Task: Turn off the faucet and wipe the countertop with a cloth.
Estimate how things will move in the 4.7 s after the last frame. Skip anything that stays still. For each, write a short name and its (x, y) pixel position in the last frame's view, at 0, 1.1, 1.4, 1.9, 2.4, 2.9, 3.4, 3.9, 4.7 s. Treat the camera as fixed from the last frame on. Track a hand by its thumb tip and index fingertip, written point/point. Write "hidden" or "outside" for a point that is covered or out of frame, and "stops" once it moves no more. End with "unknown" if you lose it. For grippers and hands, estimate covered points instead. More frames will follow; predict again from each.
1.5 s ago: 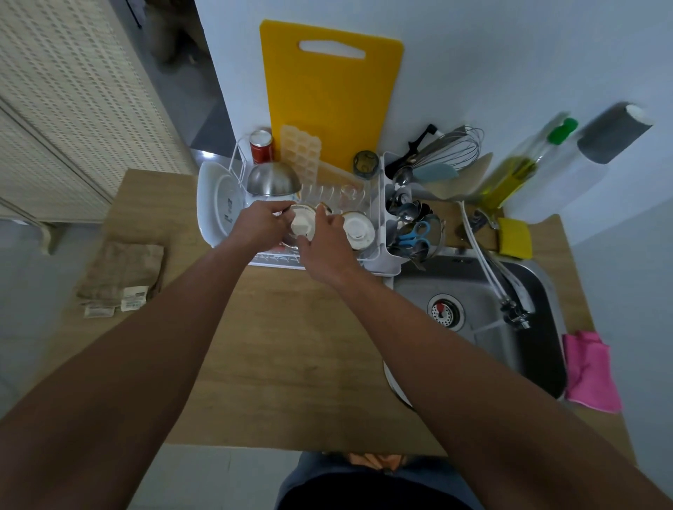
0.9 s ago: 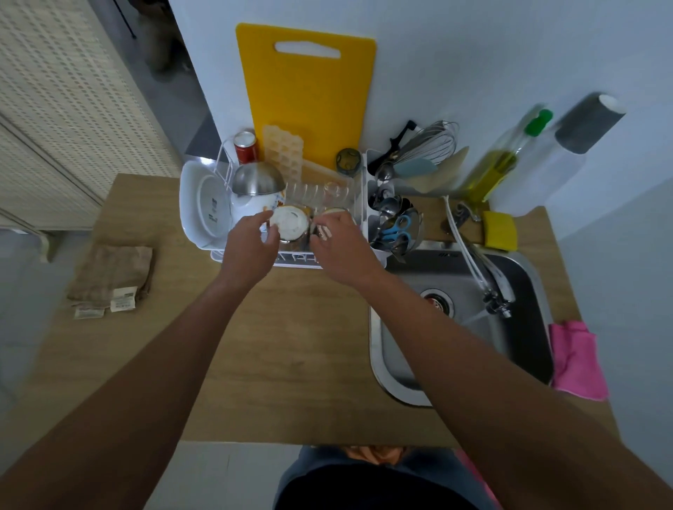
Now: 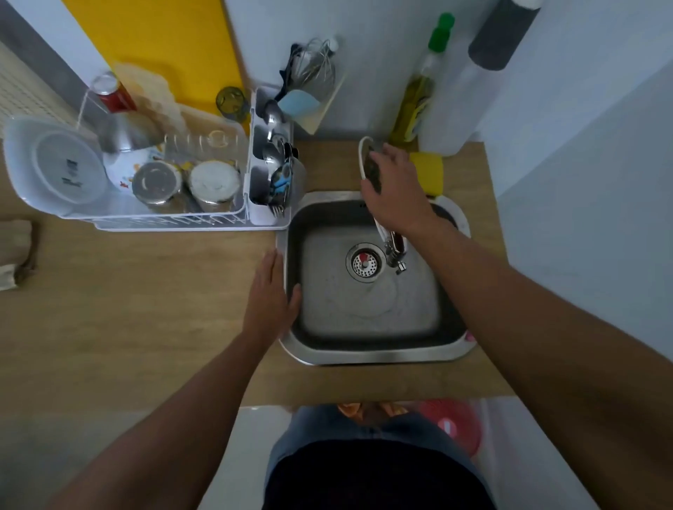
pink cloth: (470, 336) (470, 336) (500, 301) (490, 240) (494, 288) (497, 347) (476, 249) (495, 361) (324, 374)
left hand: (296, 287)/(277, 256) (302, 311)/(278, 276) (310, 313)/(280, 278) (307, 317)/(280, 278) (307, 314)/(282, 277) (307, 327)/(283, 291) (300, 324)/(281, 289) (281, 329)/(278, 299) (268, 335)/(271, 304)
right hand: (365, 186)/(374, 163) (462, 255)/(466, 244) (476, 304)/(492, 275) (464, 236)/(476, 213) (474, 284)/(486, 258) (482, 332)/(494, 306) (465, 236)/(472, 215) (486, 345)/(497, 318) (307, 364)/(308, 331)

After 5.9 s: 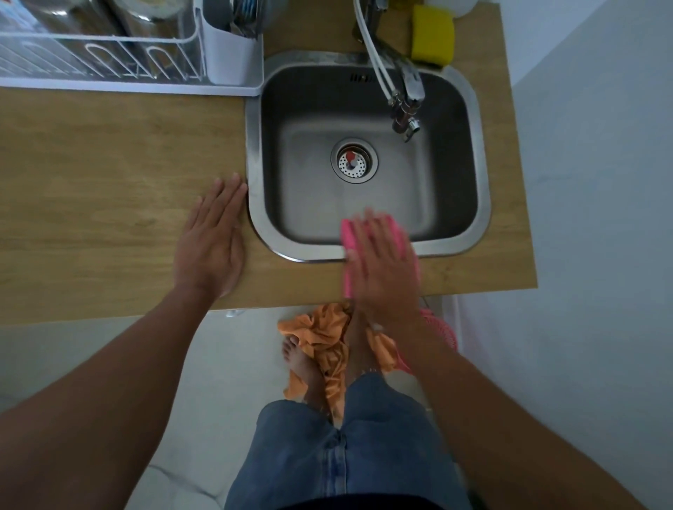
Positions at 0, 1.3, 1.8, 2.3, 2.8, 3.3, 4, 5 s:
pink cloth: (376, 250) (227, 211) (217, 157) (230, 258) (204, 133) (215, 252) (62, 148) (150, 223)
left hand: (237, 223)/(240, 182) (141, 224)/(117, 181) (138, 225)/(118, 183) (110, 232)/(79, 188) (100, 235)/(68, 187) (96, 237)/(54, 192) (71, 236)/(26, 199) (57, 235)/(32, 198)
right hand: (352, 249)/(355, 212) (194, 223)/(206, 178) (189, 173)/(190, 130) (202, 272)/(206, 227) (170, 141)/(175, 100) (187, 269)/(192, 222) (20, 169)/(10, 130) (123, 247)/(112, 204)

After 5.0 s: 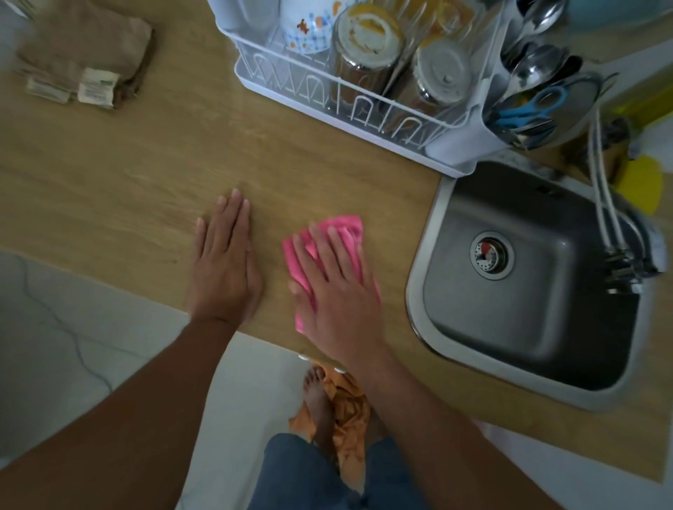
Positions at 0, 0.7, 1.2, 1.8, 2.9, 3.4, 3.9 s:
pink cloth: (328, 265) (289, 265) (416, 204) (380, 312) (509, 390) (637, 441) outside
left hand: (244, 242)/(238, 199) (230, 239)/(225, 197) (251, 222)/(238, 195) (255, 225)/(235, 197) (431, 329)/(418, 276) (441, 324)/(425, 270) (433, 322)/(423, 268)
right hand: (297, 278)/(303, 233) (255, 280)/(258, 236) (393, 204)/(405, 173) (350, 309)/(372, 270) (480, 394)/(502, 352) (612, 440)/(634, 405) (669, 298)/(672, 277)

